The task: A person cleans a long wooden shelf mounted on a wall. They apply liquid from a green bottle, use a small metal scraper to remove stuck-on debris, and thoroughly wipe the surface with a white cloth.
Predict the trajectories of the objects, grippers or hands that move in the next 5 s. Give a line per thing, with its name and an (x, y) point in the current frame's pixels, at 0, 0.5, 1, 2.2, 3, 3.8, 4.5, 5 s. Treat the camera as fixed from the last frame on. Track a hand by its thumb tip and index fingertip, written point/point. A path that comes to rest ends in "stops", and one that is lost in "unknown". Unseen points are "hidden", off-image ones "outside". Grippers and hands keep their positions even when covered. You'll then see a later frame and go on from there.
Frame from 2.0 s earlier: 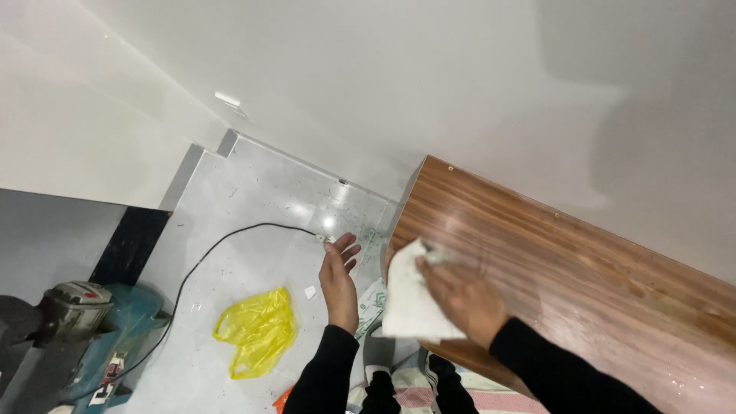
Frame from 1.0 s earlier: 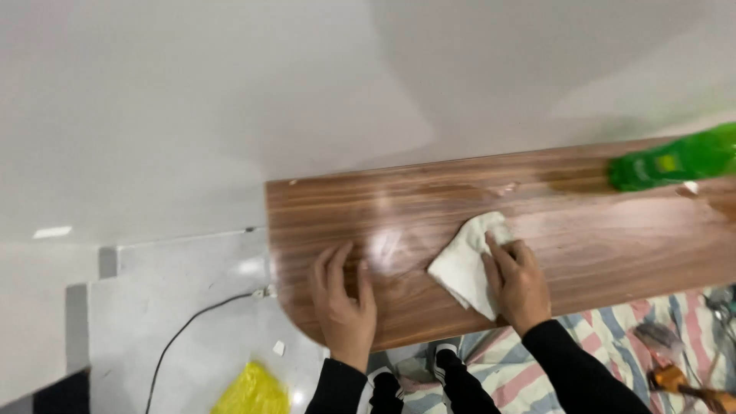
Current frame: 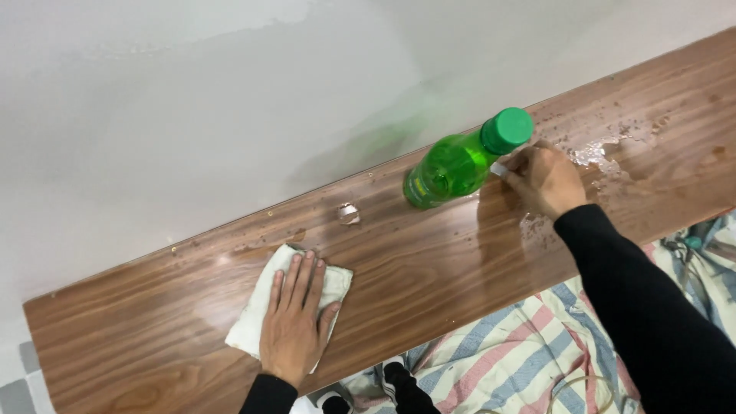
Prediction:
white cloth: (287, 307) (283, 305) (290, 304) (291, 310) (291, 310) (291, 310) (344, 250) (203, 284)
small metal scraper blade: (500, 170) (418, 307) (303, 296) (121, 401) (100, 398) outside outside outside
left hand: (338, 304)/(322, 262) (369, 319)/(343, 296) (271, 315)/(260, 296) outside outside outside outside outside
right hand: (499, 171)/(512, 174) (443, 301)/(449, 292) (324, 299)/(331, 293) (153, 402)/(166, 389) (100, 400)/(101, 388) outside/(143, 411) (303, 261)/(328, 227) (182, 299)/(184, 253)

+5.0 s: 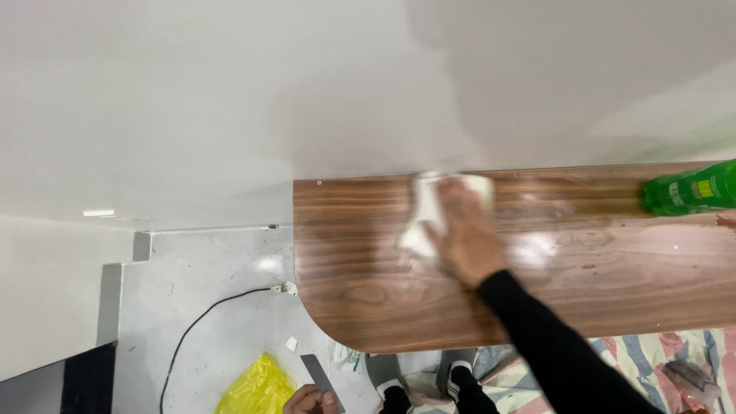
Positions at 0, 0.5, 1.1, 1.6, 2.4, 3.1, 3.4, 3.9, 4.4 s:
white cloth: (444, 214) (320, 217) (390, 212) (549, 242) (307, 210) (357, 211) (351, 204) (330, 198) (310, 197)
small metal scraper blade: (320, 380) (319, 379) (319, 379) (339, 360) (328, 377) (306, 374) (311, 371) (305, 376) (303, 355)
right hand: (427, 221)/(437, 182) (320, 220)/(323, 190) (376, 218)/(400, 184) (504, 247)/(539, 213) (299, 218)/(298, 191) (348, 211)/(336, 188) (349, 203)/(334, 186) (333, 200)/(313, 187) (324, 202)/(304, 188)

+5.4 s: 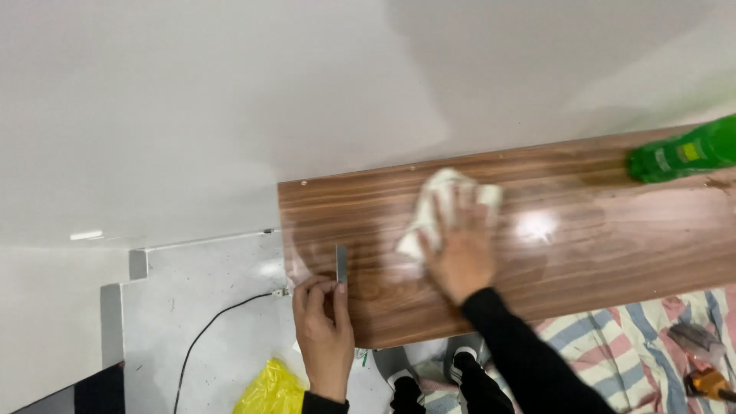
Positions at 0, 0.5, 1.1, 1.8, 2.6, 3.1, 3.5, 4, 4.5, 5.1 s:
white cloth: (449, 215) (602, 238) (670, 241) outside (735, 176) (717, 216) outside outside outside outside
green plastic bottle: (688, 153) (688, 153) (688, 153) (624, 149) (430, 208) (370, 207) (371, 212) (386, 213) stops
small metal scraper blade: (342, 268) (423, 227) (487, 234) (496, 222) (496, 222) (496, 222) (496, 222) (502, 221) (415, 272) (407, 279)
left hand: (337, 287)/(338, 288) (413, 243)/(407, 248) (473, 244)/(468, 243) (730, 175)/(684, 122) (475, 203)/(437, 188) (425, 210)/(371, 197) (429, 230)/(371, 219) (493, 230)/(494, 216) (416, 292)/(417, 276) (501, 269)/(486, 238)
right hand: (430, 240)/(447, 201) (545, 241)/(580, 213) (622, 241)/(659, 218) outside (702, 197)/(688, 168) (659, 235)/(687, 202) (719, 256)/outside (694, 269)/(714, 239) (663, 259)/(700, 224) (706, 230)/outside

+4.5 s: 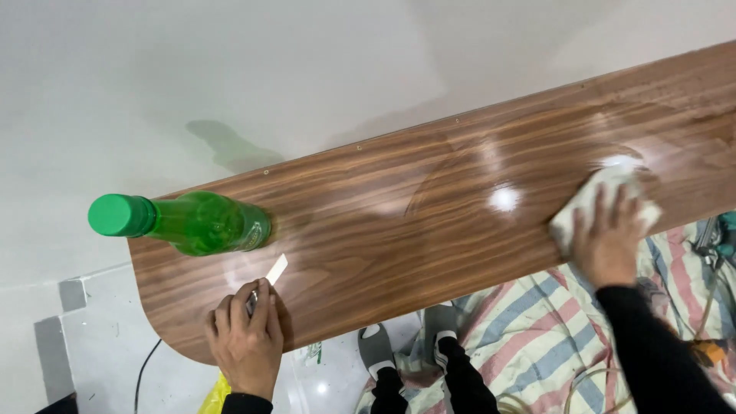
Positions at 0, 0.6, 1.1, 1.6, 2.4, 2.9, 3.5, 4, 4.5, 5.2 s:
white cloth: (605, 209) (625, 187) (643, 216) (681, 211) (479, 271) (348, 183) (413, 175) (607, 115) (654, 114) (552, 130)
left hand: (272, 296)/(271, 280) (344, 265)/(333, 233) (345, 282)/(337, 242) (350, 285)/(339, 243) (351, 282)/(341, 242) (353, 278)/(342, 238) (361, 259)/(341, 227) (347, 244)/(335, 227) (359, 230)/(336, 229) (351, 234)/(336, 229)
right hand: (534, 229)/(565, 189) (572, 194)/(606, 167) (589, 224)/(638, 203) (637, 215)/(685, 220) (473, 265)/(507, 237) (354, 196)/(358, 157) (400, 195)/(410, 156) (556, 128)/(584, 96) (608, 149)/(621, 109) (526, 154)/(519, 117)

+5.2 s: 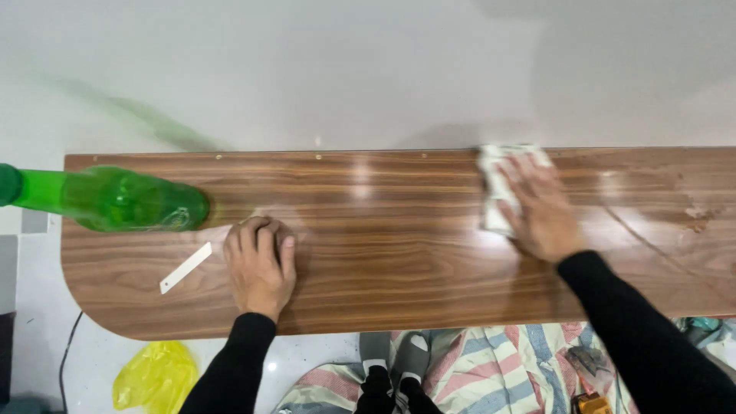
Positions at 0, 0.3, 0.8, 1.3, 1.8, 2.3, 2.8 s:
white cloth: (515, 186) (444, 181) (464, 195) (554, 267) (558, 268) (601, 280) (724, 232)
left hand: (290, 238)/(278, 229) (297, 243)/(280, 225) (292, 261)/(276, 227) (289, 260)/(276, 230) (291, 255)/(275, 228) (448, 244)/(434, 216) (479, 240)/(452, 211)
right hand: (485, 204)/(487, 165) (412, 193)/(442, 162) (414, 225)/(432, 185) (502, 276)/(531, 242) (517, 281)/(540, 240) (574, 292)/(589, 255) (688, 245)/(724, 220)

